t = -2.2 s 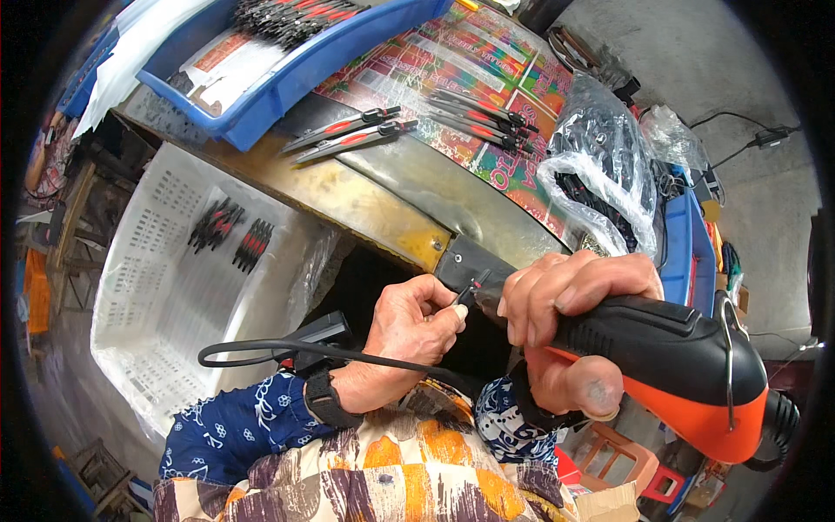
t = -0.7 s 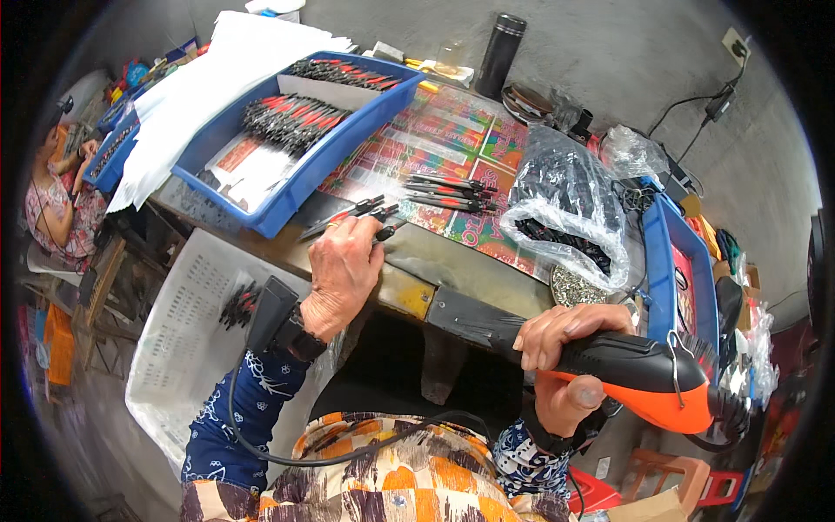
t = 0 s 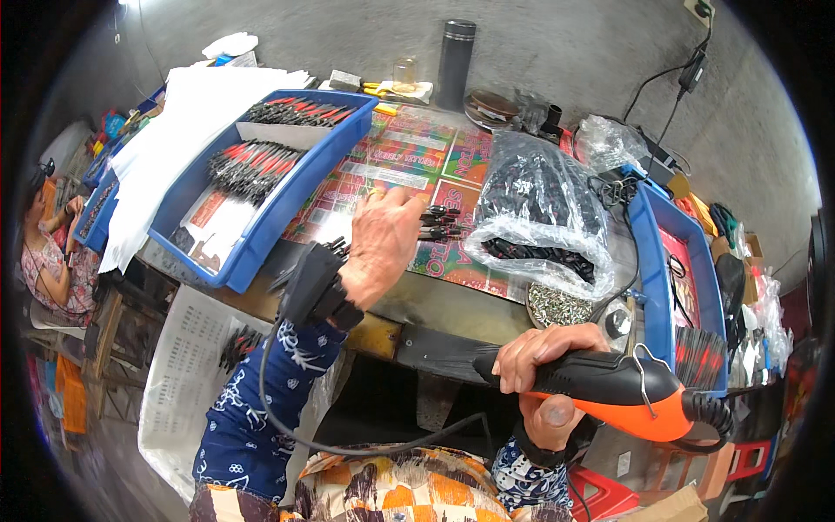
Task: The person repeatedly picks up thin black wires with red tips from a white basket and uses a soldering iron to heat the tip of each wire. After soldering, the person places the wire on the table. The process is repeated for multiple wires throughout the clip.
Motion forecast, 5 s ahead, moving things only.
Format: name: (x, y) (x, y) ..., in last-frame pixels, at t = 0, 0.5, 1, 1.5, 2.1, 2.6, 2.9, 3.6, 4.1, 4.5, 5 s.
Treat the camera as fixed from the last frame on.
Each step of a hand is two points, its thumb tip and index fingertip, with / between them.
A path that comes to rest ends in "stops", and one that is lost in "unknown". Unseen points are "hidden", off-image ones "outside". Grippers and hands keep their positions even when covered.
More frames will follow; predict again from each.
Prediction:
orange and black electric screwdriver: (611, 389) (618, 387) (613, 424) (585, 445) (552, 416) (543, 412) (546, 413) (523, 413) (523, 409) (522, 414) (517, 408)
black and red drawing compass: (431, 235) (427, 231) (429, 269) (420, 372) (430, 371) stops
left hand: (414, 221)/(416, 209) (429, 211)/(430, 200) (422, 283)/(421, 265) (414, 381)/(415, 369) (427, 377)/(427, 378) stops
right hand: (517, 424)/(551, 346) (526, 418)/(560, 348) (522, 451)/(560, 371) (483, 470)/(522, 382) (469, 455)/(493, 357) (517, 481)/(494, 355) (482, 467)/(492, 360) (485, 471)/(471, 365) (483, 474)/(470, 355) (491, 488)/(474, 355) (500, 488)/(468, 358)

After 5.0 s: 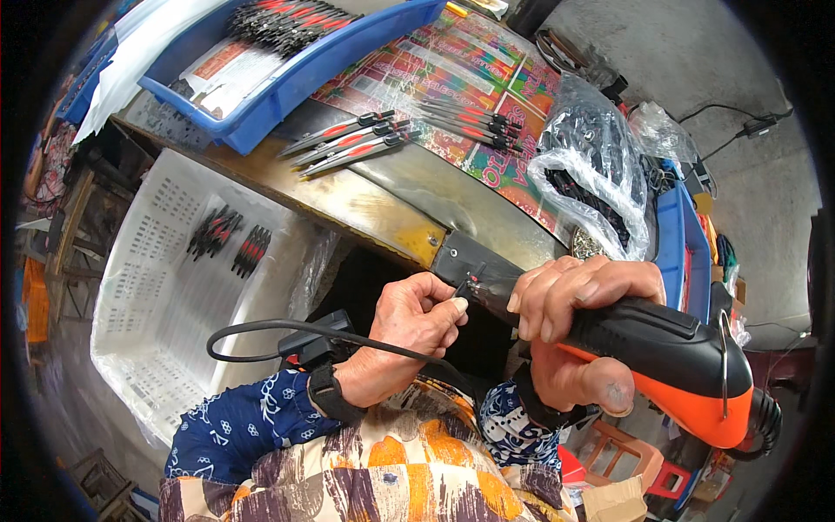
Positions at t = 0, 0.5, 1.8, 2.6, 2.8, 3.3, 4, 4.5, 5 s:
orange and black electric screwdriver: (659, 361) (657, 354) (677, 400) (683, 369) (681, 359) (676, 361) (684, 400) (678, 415) (670, 382)
black and red drawing compass: (461, 290) (461, 290) (444, 288) (399, 144) (377, 158) stops
black and red drawing compass: (470, 132) (470, 132) (470, 132) (470, 132) (470, 132) (483, 138) (514, 217) (454, 294) (458, 290)
left hand: (466, 301)/(460, 303) (465, 303)/(457, 308) (443, 294)/(438, 272) (410, 149)/(419, 129) (463, 139)/(471, 127) (484, 138)/(484, 135) (502, 227)/(519, 202) (450, 303)/(454, 299) (457, 297)/(455, 300)
right hand: (621, 450)/(596, 292) (587, 410)/(563, 274) (649, 431)/(639, 301) (637, 377)/(628, 297) (637, 373)/(629, 294) (627, 368)/(627, 296) (588, 408)/(660, 337) (562, 426)/(646, 340) (603, 415)/(620, 298)

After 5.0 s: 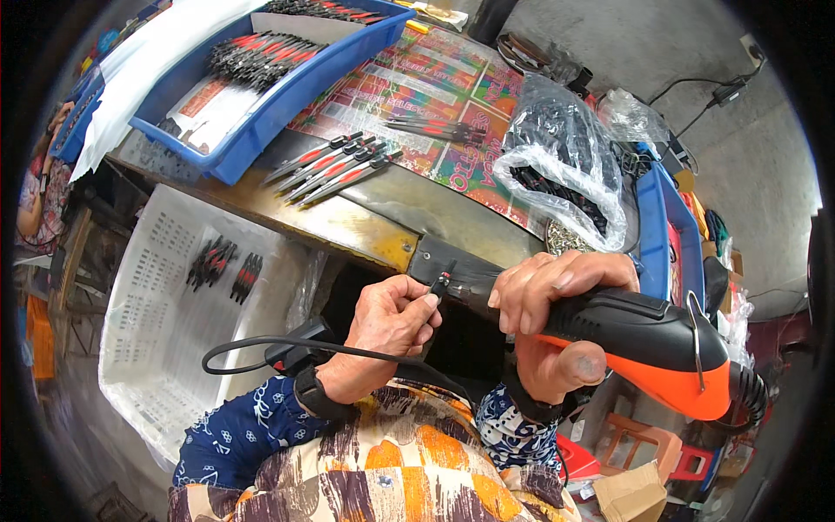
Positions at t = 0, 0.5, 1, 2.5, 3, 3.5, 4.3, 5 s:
orange and black electric screwdriver: (637, 343) (626, 330) (619, 333) (613, 320) (612, 315) (601, 296) (598, 292) (655, 364)
black and red drawing compass: (436, 291) (436, 288) (435, 289) (432, 288) (430, 287) (429, 284) (427, 284) (393, 242)
left hand: (437, 298)/(435, 301) (438, 299)/(436, 304) (440, 300)/(438, 305) (441, 299)/(439, 304) (443, 298)/(440, 303) (440, 301)/(438, 309) (439, 302)/(436, 310) (390, 255)/(385, 241)
right hand: (567, 384)/(572, 269) (565, 381)/(564, 262) (505, 393)/(528, 285) (579, 415)/(536, 256) (581, 421)/(535, 254) (527, 354)/(508, 246) (512, 347)/(502, 238) (568, 396)/(604, 288)

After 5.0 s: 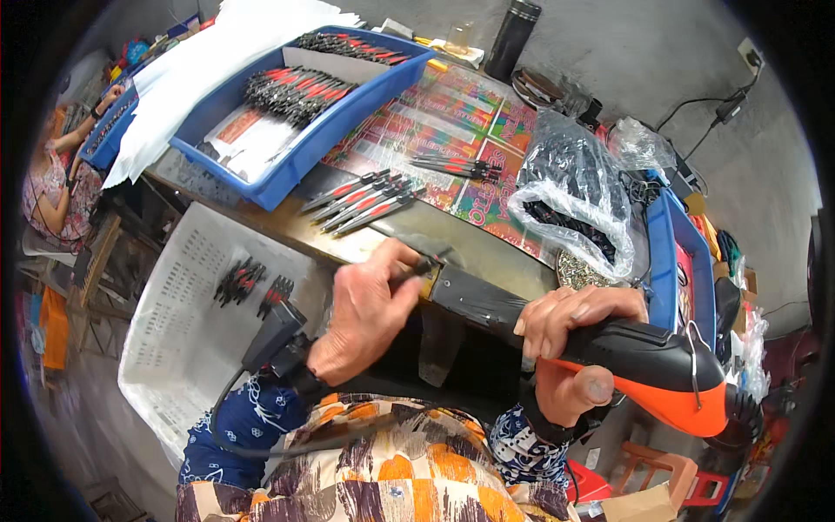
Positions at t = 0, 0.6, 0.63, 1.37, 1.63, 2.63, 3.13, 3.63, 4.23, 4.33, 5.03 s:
orange and black electric screwdriver: (642, 368) (653, 349) (653, 348) (650, 342) (656, 351) (635, 365) (617, 337) (615, 339) (615, 344) (614, 345) (600, 333)
black and red drawing compass: (417, 269) (408, 208) (411, 207) hidden hidden (393, 219) stops
black and red drawing compass: (454, 170) (454, 170) (454, 170) (464, 171) (471, 165) (449, 323) (455, 319) stops
left hand: (414, 282)/(409, 269) (414, 217)/(417, 199) (417, 213)/(418, 200) (466, 173)/(470, 167) (479, 168)/(480, 157) (452, 326)/(451, 321) (457, 325)/(453, 325) stops
right hand: (564, 397)/(595, 304) (563, 361)/(594, 299) (562, 360)/(596, 298) (590, 347)/(595, 296) (565, 360)/(607, 302) (567, 386)/(574, 298) (588, 376)/(558, 281) (588, 404)/(559, 292) (540, 405)/(560, 294) (569, 406)/(558, 298) (565, 395)/(538, 293)

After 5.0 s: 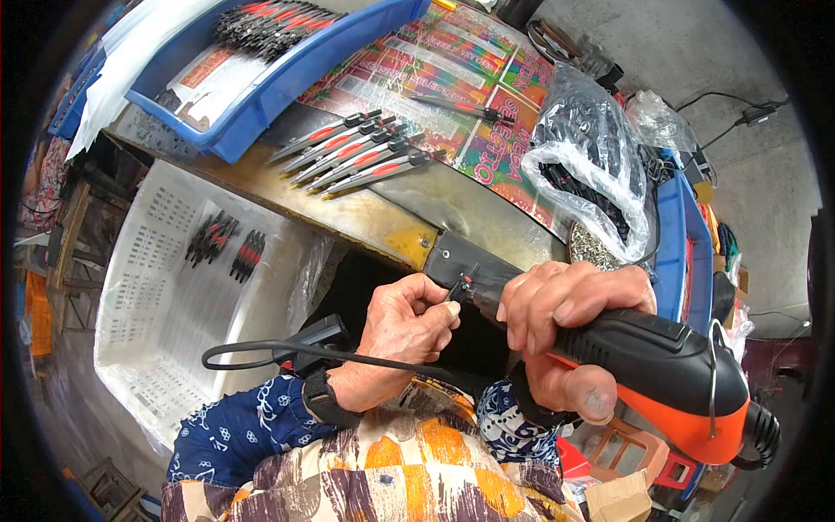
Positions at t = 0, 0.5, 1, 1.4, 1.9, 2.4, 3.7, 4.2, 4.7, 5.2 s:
orange and black electric screwdriver: (652, 375) (656, 367) (660, 373) (658, 368) (655, 354) (653, 351) (682, 405) (680, 379) (684, 365) (684, 366)
black and red drawing compass: (454, 292) (455, 291) (455, 291) (453, 291) (454, 291) (454, 290) (421, 253) (382, 149) hidden hidden
black and red drawing compass: (463, 107) (463, 107) (463, 107) (463, 107) (463, 107) (463, 107) (463, 107) (463, 107) (463, 107) (564, 107)
left hand: (460, 306)/(451, 305) (461, 306)/(450, 305) (459, 304)/(450, 302) (460, 304)/(452, 303) (459, 308)/(451, 310) (458, 308)/(451, 310) (419, 259)/(412, 243) (385, 160)/(386, 140) (461, 108)/(466, 99) (482, 103)/(486, 96)
right hand: (601, 444)/(579, 302) (613, 437)/(580, 294) (621, 460)/(594, 291) (614, 463)/(588, 295) (600, 428)/(561, 269) (586, 414)/(552, 267) (608, 429)/(646, 318) (589, 387)/(635, 310) (642, 380)/(631, 297) (633, 376)/(637, 301)

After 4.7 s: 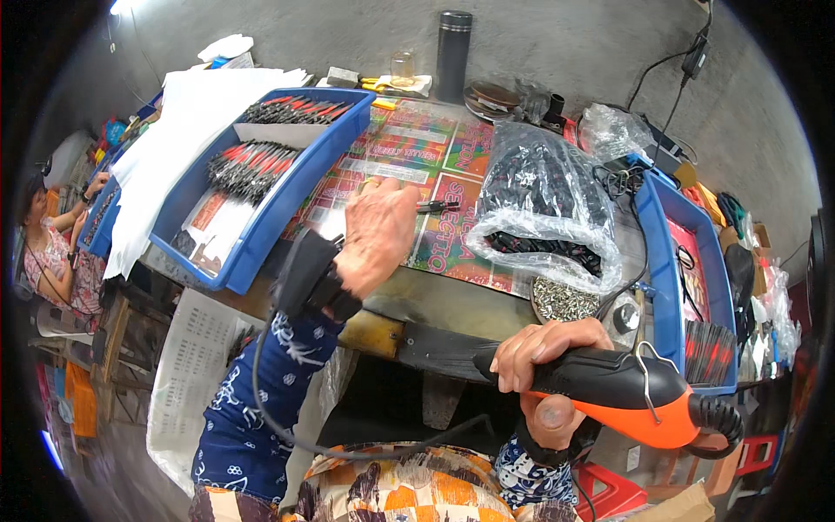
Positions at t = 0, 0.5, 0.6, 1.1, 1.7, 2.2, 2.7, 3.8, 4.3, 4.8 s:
orange and black electric screwdriver: (616, 394) (627, 392) (635, 395) (608, 452) (531, 441) (527, 420) (508, 415) (504, 428) (489, 414) (465, 399)
black and red drawing compass: (420, 207) (427, 201) (436, 188) (414, 352) (426, 369) stops
left hand: (406, 211)/(409, 200) (426, 198)/(429, 190) (431, 194)/(432, 189) (412, 362)/(411, 346) (428, 373)/(426, 374) (430, 376)/(428, 377) (431, 378)/(427, 380) (431, 376)/(427, 378) (431, 375)/(428, 379) (431, 382)/(426, 384)
right hand: (541, 421)/(547, 342) (548, 417)/(561, 343) (531, 422)/(566, 348) (500, 471)/(548, 391) (474, 484)/(483, 361) (491, 482)/(483, 356) (462, 470)/(459, 360) (471, 502)/(455, 357) (461, 493)/(446, 358) (412, 461)/(425, 350)

